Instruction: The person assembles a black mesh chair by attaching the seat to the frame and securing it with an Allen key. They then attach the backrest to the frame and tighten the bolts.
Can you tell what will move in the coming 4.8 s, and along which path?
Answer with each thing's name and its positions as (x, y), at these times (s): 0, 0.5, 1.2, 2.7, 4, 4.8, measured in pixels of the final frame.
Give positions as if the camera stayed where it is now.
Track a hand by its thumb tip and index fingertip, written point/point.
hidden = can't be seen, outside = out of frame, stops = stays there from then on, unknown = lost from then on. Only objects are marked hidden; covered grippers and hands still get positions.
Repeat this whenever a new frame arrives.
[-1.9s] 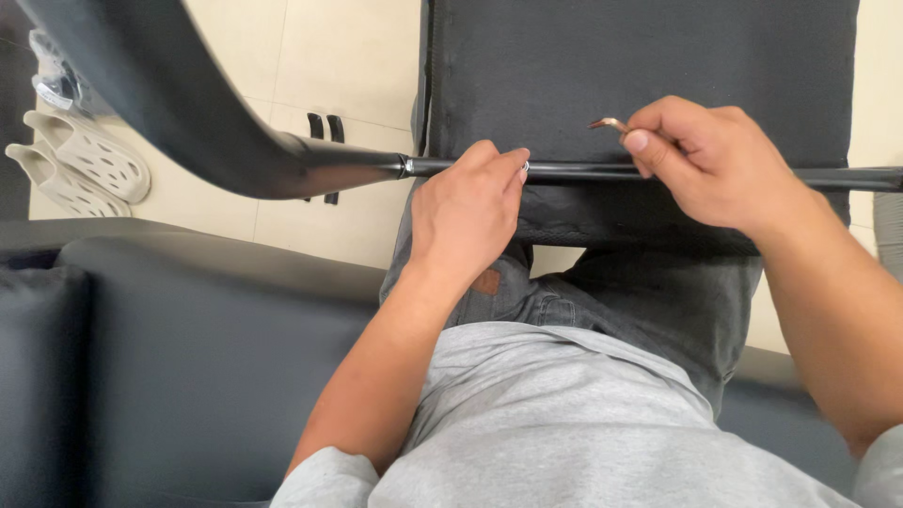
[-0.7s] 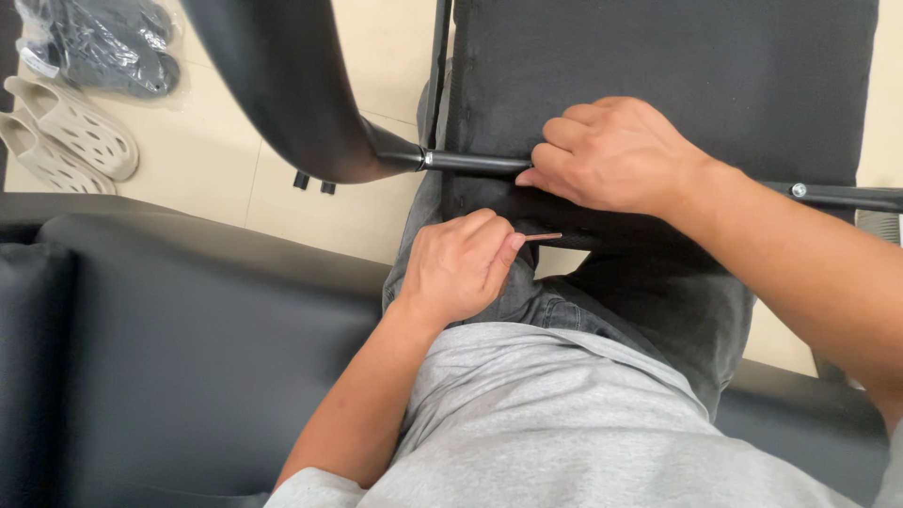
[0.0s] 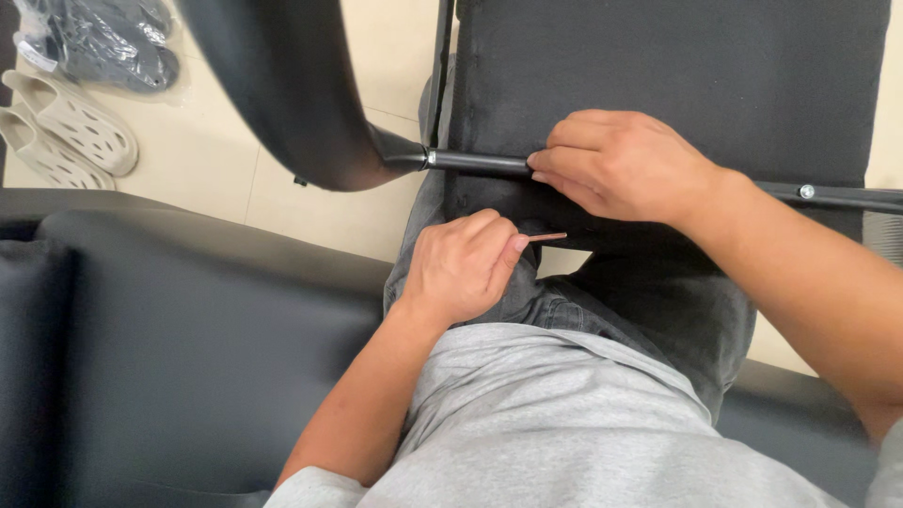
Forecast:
copper-colored Allen key: (543, 237) (541, 237) (539, 239) (538, 247) (528, 257) (444, 226)
silver bolt: hidden hidden (538, 167) (539, 180) (526, 188) (599, 185)
black tubular chair frame with seat: (494, 165) (492, 166) (490, 171) (490, 180) (483, 187) (503, 208)
left hand: (524, 234)/(500, 249) (522, 236)/(499, 248) (520, 238)/(496, 252) (518, 248)/(498, 260) (509, 258)/(491, 269) (508, 283)/(442, 206)
right hand: (542, 183)/(547, 165) (537, 187)/(543, 164) (521, 185)/(561, 169) (518, 198)/(556, 180) (523, 201)/(535, 188) (607, 167)/(603, 161)

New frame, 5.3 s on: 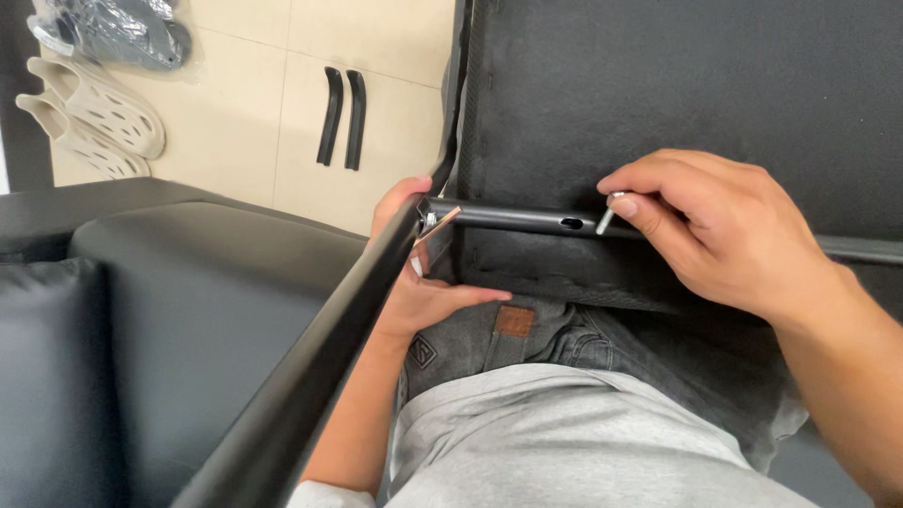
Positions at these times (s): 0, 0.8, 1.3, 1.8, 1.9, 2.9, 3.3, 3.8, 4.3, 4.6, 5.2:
copper-colored Allen key: (435, 230) (443, 230) (450, 224) (453, 219) (451, 218) (443, 218) stops
silver bolt: (607, 216) (590, 219) (582, 227) hidden hidden (568, 223) stops
left hand: (502, 304)/(451, 202) (502, 304)/(432, 191) (509, 303)/(438, 185) (507, 297)/(444, 194) (506, 295)/(444, 191) (500, 296)/(436, 184) (500, 296)/(427, 183) (499, 297)/(429, 183) (501, 296)/(429, 186) (502, 298)/(431, 191) (500, 296)/(432, 193)
right hand: (616, 205)/(614, 190) (601, 224)/(601, 206) (593, 236)/(592, 212) (585, 238)/(583, 218) (579, 240)/(578, 216) (569, 244)/(599, 233) (567, 241)/(587, 229) (569, 244)/(574, 218) (563, 248)/(577, 216) (568, 245)/(588, 229) (562, 239)/(585, 226)

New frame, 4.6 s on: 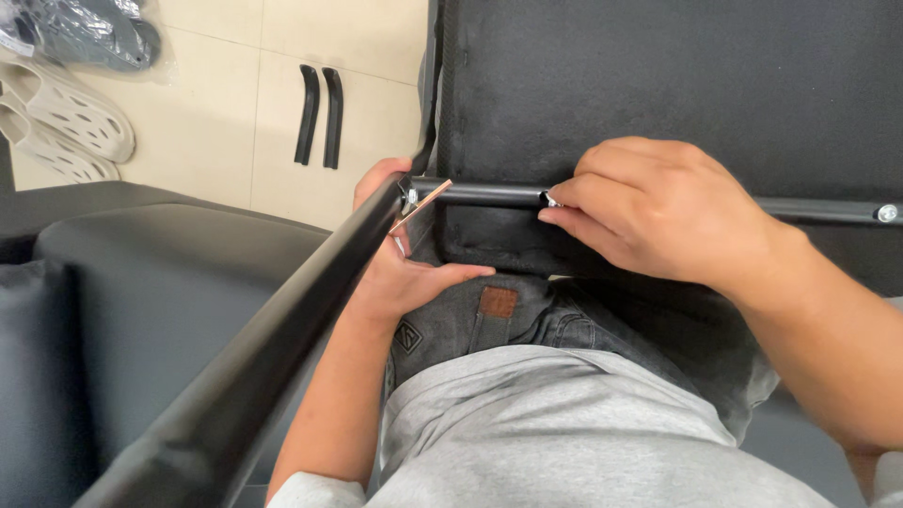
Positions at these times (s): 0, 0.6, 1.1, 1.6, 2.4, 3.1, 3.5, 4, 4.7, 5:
right hand: (551, 217)/(571, 199) (545, 212)/(568, 196) (550, 213)/(546, 182) (551, 211)/(562, 191) (560, 218)/(559, 187) (542, 214)/(555, 197) (533, 217)/(567, 200) (535, 217)/(553, 199) (529, 212)/(554, 194) (530, 225)/(560, 178)

